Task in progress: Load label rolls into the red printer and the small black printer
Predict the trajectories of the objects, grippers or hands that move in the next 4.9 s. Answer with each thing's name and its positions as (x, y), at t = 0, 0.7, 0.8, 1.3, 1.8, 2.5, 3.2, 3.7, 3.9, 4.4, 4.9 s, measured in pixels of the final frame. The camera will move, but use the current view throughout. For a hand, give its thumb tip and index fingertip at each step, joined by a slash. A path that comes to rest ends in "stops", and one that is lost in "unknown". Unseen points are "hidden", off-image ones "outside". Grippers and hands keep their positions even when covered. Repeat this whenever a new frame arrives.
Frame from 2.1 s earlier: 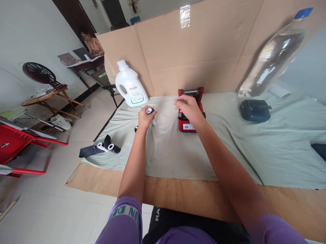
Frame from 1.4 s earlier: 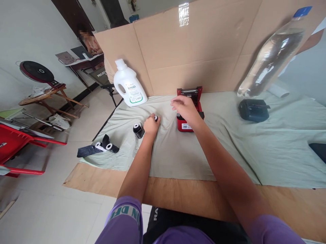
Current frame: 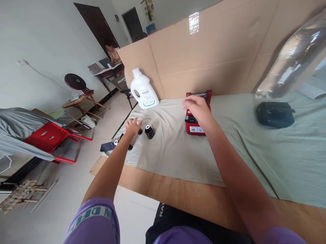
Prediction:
wide black label roll: (140, 131) (155, 120) (163, 117) (191, 108) (193, 108) (198, 112) (197, 117) (197, 123) hidden hidden hidden
left hand: (140, 120)/(138, 120) (155, 120)/(152, 117) (162, 114)/(158, 112) (191, 104)/(186, 104) (189, 109)/(193, 102) (201, 126)/(198, 114) (200, 126)/(199, 123) (199, 127)/(201, 125) (199, 127)/(202, 126) (184, 119)/(187, 114) (184, 119)/(187, 114)
right hand: (185, 103)/(183, 102) (187, 99)/(185, 99) (186, 100)/(184, 101) (197, 104)/(194, 100) (188, 109)/(187, 104) (203, 106)/(199, 102) (203, 100)/(201, 101) (208, 105)/(208, 96) (208, 112)/(210, 101) (209, 112)/(207, 104) (210, 113)/(211, 105)

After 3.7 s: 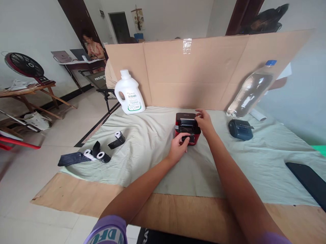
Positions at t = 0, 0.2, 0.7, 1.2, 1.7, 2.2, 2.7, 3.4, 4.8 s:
red printer with black lid: (187, 129) (187, 128) (187, 129) (188, 129) (188, 130) (188, 129) (186, 129) (131, 114) (134, 117)
small black printer: (240, 129) (240, 129) (240, 129) (240, 129) (240, 129) (240, 129) (240, 129) (240, 129) (198, 133)
left hand: (189, 138)/(190, 136) (190, 138)/(191, 136) (175, 129)/(177, 124) (174, 129)/(177, 124) (174, 129)/(177, 126) (179, 135)/(178, 125) (185, 143)/(181, 125) (130, 125)/(126, 115) (190, 170)/(194, 161)
right hand: (196, 117)/(196, 110) (196, 123)/(196, 114) (197, 124)/(194, 117) (197, 125)/(197, 118) (197, 126)/(196, 118) (198, 125)/(196, 120) (196, 134)/(193, 128) (134, 122)/(140, 110) (192, 141)/(213, 127)

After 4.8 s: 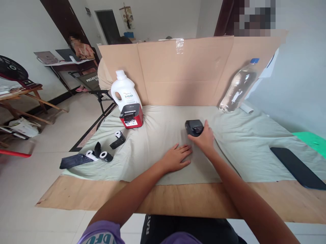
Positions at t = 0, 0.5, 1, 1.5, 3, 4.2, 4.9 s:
small black printer: (194, 127) (187, 132) stops
left hand: (189, 161)/(192, 152) (184, 155)/(183, 157) (177, 143)/(180, 141) (180, 132)/(180, 132) unknown
right hand: (190, 135)/(207, 120) (181, 138)/(200, 126) (194, 135)/(199, 125) (199, 131)/(199, 124) (197, 132)/(196, 126) stops

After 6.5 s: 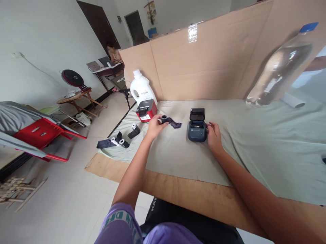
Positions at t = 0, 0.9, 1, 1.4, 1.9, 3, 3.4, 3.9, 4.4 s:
black label roll with long white core: (135, 130) (135, 129) (134, 129) (149, 114) (195, 121) (198, 118) (196, 121) (196, 123) (196, 125)
thin black label roll with loose tail: (167, 121) (147, 131) stops
left hand: (167, 122)/(165, 119) (139, 128)/(134, 125) (137, 129)/(135, 125) (145, 118)/(145, 112) (190, 123)/(189, 115) (199, 135)/(191, 125) (200, 137)/(193, 127) (200, 137)/(195, 128) (198, 138)/(197, 131)
right hand: (208, 126)/(208, 123) (208, 126)/(208, 123) (208, 126)/(207, 123) (204, 125)/(203, 121) (207, 111)/(199, 112) (200, 118)/(200, 117) (199, 120)/(197, 118) (200, 123)/(192, 118) (203, 116)/(202, 110)

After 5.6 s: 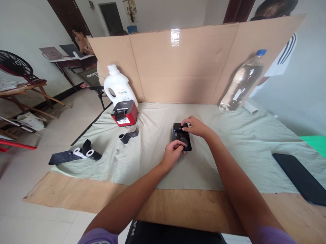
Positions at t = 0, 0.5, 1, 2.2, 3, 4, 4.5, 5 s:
small black printer: (181, 135) (179, 135) (181, 136) (180, 136) (179, 135) (179, 135) (183, 130) (204, 126)
left hand: (184, 147)/(185, 146) (180, 146)/(182, 146) (172, 136)/(175, 129) (170, 137)/(176, 131) (169, 136)/(171, 125) (167, 137)/(174, 127) (167, 137)/(169, 125) (169, 137)/(170, 127)
right hand: (184, 129)/(181, 127) (182, 131)/(182, 124) (182, 131)/(182, 124) (183, 131)/(183, 124) (184, 128)/(184, 124) (184, 129)/(190, 125) (179, 134)/(188, 119) unknown

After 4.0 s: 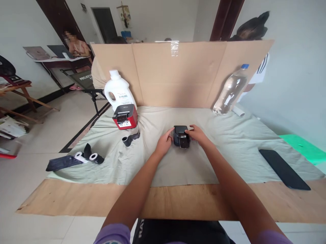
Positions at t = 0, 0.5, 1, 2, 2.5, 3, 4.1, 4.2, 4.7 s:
red printer with black lid: (125, 117) (125, 117) (125, 117) (125, 117) (127, 116) (171, 118) (178, 129) stops
small black printer: (181, 136) (184, 131) (201, 127) (229, 121) stops
left hand: (169, 138)/(175, 128) (169, 138)/(170, 127) (171, 138)/(171, 129) (107, 113)/(102, 108) (118, 115)/(120, 113) (163, 122)/(161, 116) (171, 133)/(170, 126) (171, 132)/(170, 127) (166, 127)/(168, 130)

